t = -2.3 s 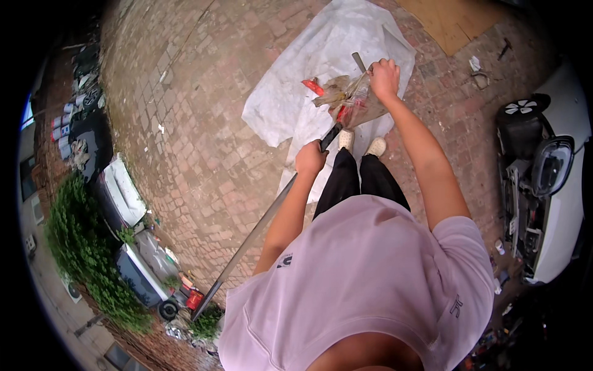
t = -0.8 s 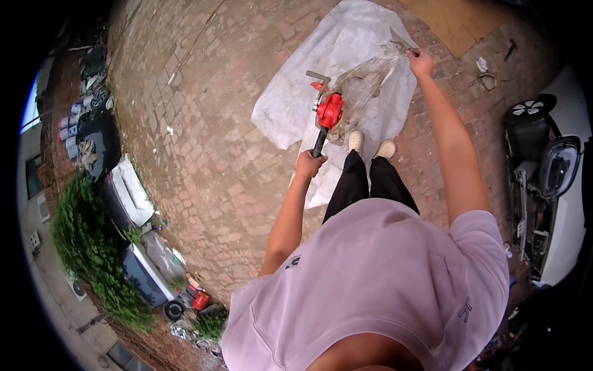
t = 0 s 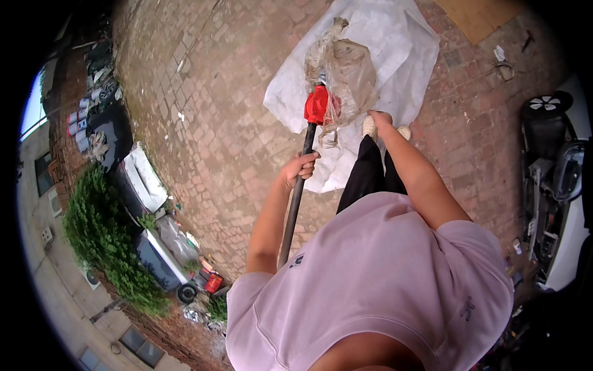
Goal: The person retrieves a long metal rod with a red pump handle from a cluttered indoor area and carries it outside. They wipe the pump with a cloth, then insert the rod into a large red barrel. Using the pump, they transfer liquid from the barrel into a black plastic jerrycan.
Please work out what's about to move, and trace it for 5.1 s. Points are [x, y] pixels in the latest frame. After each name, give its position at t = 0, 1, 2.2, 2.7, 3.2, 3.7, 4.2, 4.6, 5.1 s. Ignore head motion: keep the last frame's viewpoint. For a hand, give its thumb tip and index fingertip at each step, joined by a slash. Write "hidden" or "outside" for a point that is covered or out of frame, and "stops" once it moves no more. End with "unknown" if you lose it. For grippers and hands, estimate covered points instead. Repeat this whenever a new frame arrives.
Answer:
red hand-crank pump with long metal rod: [316, 106] [307, 132] [276, 131] [297, 131] [300, 127] [304, 127] [270, 125] [271, 128] [327, 84]
dirty brownish plastic bag: [343, 76] [360, 76] [359, 87] stops
clear plastic bag: hidden hidden [287, 92] [314, 81] [352, 73] [344, 85] [368, 75] [367, 81] [367, 81]
left hand: [316, 155]/[316, 158] [291, 183]/[289, 183] [293, 176]/[289, 181] [305, 184]/[299, 184] [307, 181]/[301, 184] [305, 180]/[299, 181] [291, 173]/[289, 177] [288, 175]/[286, 179] [326, 134]/[320, 138]
right hand: [366, 113]/[368, 115] [391, 41]/[393, 44] [321, 80]/[324, 67] [308, 79]/[307, 76] [372, 57]/[374, 57] [335, 69]/[337, 67] [392, 65]/[395, 67] [383, 56]/[383, 60] [486, 106]/[480, 108]

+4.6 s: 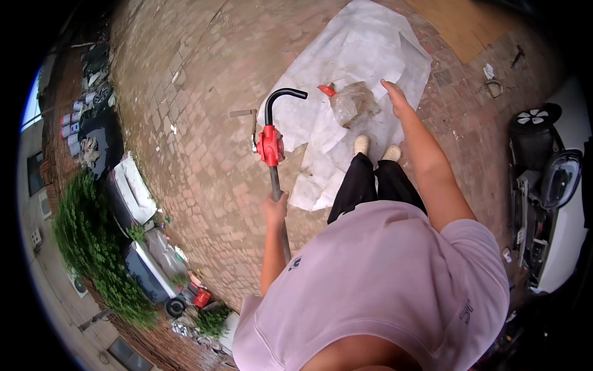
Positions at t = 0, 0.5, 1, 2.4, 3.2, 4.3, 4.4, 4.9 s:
red hand-crank pump with long metal rod: [271, 146] [327, 104] [429, 61] [457, 74] [482, 61] [435, 65] [432, 65] [427, 64]
crumpled white cloth: [488, 71] [488, 71] [488, 71] [490, 69] [472, 44] [414, 48] [413, 47] [388, 29]
left hand: [286, 193]/[284, 196] [324, 154]/[318, 158] [421, 96]/[417, 96] [456, 80]/[452, 78] [487, 87]/[483, 86] [449, 100]/[447, 100] [448, 99]/[445, 100] [450, 95]/[445, 98]
right hand: [381, 79]/[381, 82] [476, 125]/[470, 127] [523, 121]/[512, 110] [493, 77]/[493, 77] [472, 51]/[474, 54] [419, 53]/[428, 54] [418, 53]/[426, 53] [398, 30]/[396, 26]

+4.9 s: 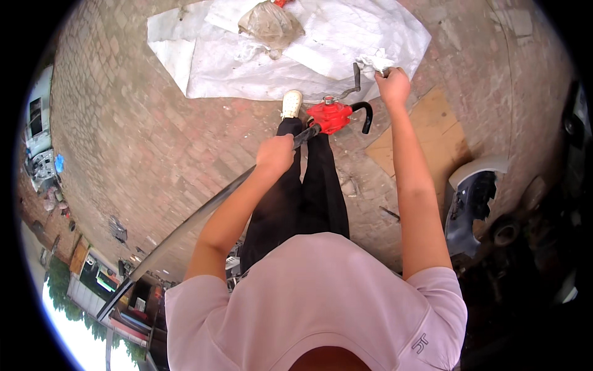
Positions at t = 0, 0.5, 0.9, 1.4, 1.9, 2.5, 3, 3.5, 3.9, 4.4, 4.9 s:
red hand-crank pump with long metal rod: [330, 116] [336, 118] [326, 118] [327, 112] [325, 116] [321, 118] [329, 128] [331, 130] [336, 132] [358, 120] [375, 109]
crumpled white cloth: [378, 63] [349, 89] [329, 93] [361, 79] [342, 84] [368, 63] [347, 73] [340, 62] [371, 56] [438, 42] [358, 14]
left hand: [292, 153]/[286, 146] [298, 159]/[293, 149] [304, 155]/[299, 147] [298, 157]/[291, 148] [297, 163]/[291, 155] [289, 167]/[283, 158] [291, 170]/[286, 166] [292, 178]/[289, 174] [287, 170]/[281, 164] [327, 126]/[320, 118] [345, 114]/[336, 113]
right hand: [378, 76]/[385, 75] [356, 89]/[350, 87] [336, 98]/[334, 96] [364, 83]/[362, 77] [340, 87]/[336, 81] [369, 69]/[370, 64] [338, 78]/[348, 59] [331, 62]/[344, 64] [350, 33]/[354, 55] outside/[383, 25] outside/[301, 16]

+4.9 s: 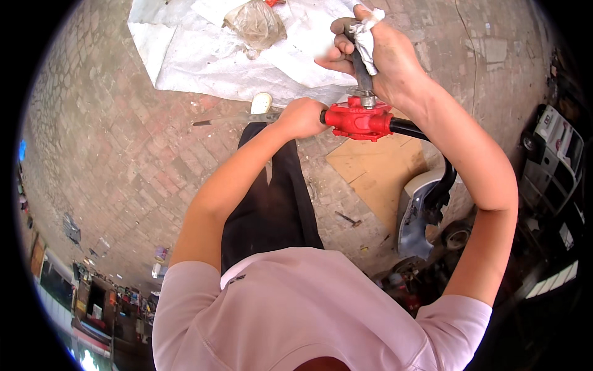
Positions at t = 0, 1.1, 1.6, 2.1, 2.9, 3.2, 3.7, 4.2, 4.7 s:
red hand-crank pump with long metal rod: [359, 121] [338, 125] [340, 163] [336, 176] [338, 177] [349, 165] [335, 171] [359, 147] [360, 145]
crumpled white cloth: [366, 37] [368, 62] [340, 125] hidden hidden hidden [411, 129] [408, 94] [384, 105]
left hand: [331, 122]/[321, 120] [296, 142]/[287, 137] [290, 169]/[277, 162] [286, 174]/[274, 168] [287, 175]/[273, 167] [301, 170]/[287, 159] [284, 176]/[270, 169] [307, 159]/[297, 156] [314, 153]/[306, 148]
right hand: [351, 14]/[334, 32] [384, 56]/[371, 48] [356, 122]/[357, 117] [364, 145]/[351, 138] [395, 139]/[382, 130] [403, 124]/[401, 117] [416, 123]/[409, 115] [412, 94]/[413, 95] [370, 111]/[374, 105]

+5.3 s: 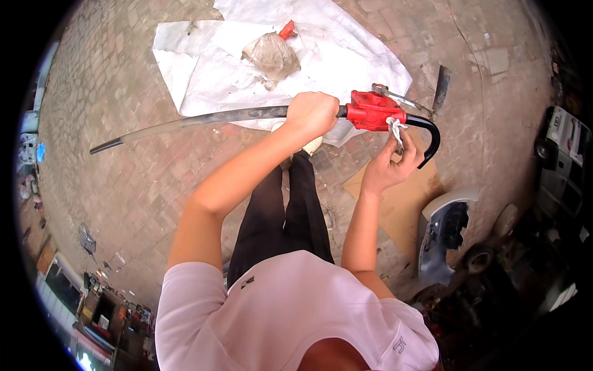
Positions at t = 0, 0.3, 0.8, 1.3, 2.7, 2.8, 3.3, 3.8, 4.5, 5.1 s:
red hand-crank pump with long metal rod: [373, 111] [364, 112] [392, 46] outside hidden hidden [525, 28] [539, 28] hidden hidden
crumpled white cloth: [397, 133] [380, 119] [341, 92] [407, 23] hidden hidden [480, 38] [419, 40] hidden hidden
left hand: [327, 116]/[325, 114] [325, 117]/[321, 115] [356, 73]/[341, 62] [417, 18]/[399, 11] unknown
right hand: [392, 138]/[399, 132] [376, 122]/[382, 116] [349, 100]/[347, 90] [437, 36]/[430, 21] unknown

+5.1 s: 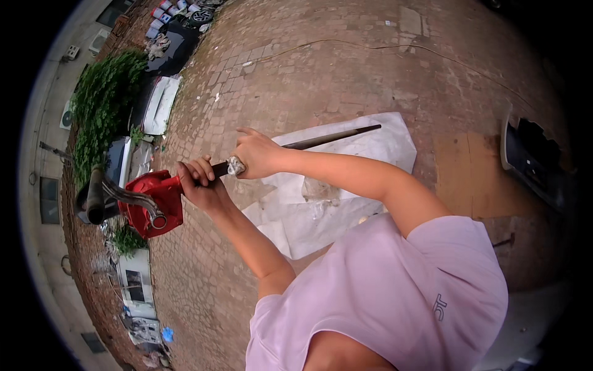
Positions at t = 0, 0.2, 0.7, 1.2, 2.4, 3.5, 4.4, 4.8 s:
red hand-crank pump with long metal rod: [152, 203] [163, 250] [159, 326] [162, 346] [164, 331] [197, 300] [222, 270] [223, 250]
crumpled white cloth: [235, 166] [272, 174] [310, 155] [305, 156] [310, 94] [327, 112] [257, 198] [218, 220]
left hand: [175, 166]/[193, 178] [167, 215]/[186, 223] [147, 297]/[165, 306] [147, 323]/[163, 328] [157, 312]/[175, 315] [181, 271]/[193, 275] [220, 236]/[233, 239] [221, 220]/[230, 221]
right hand: [241, 174]/[245, 166] [275, 174]/[278, 170] [311, 152]/[308, 147] [302, 157]/[292, 140] [302, 87]/[301, 92] [327, 106]/[326, 109] [255, 191]/[253, 189] [218, 221]/[218, 213]

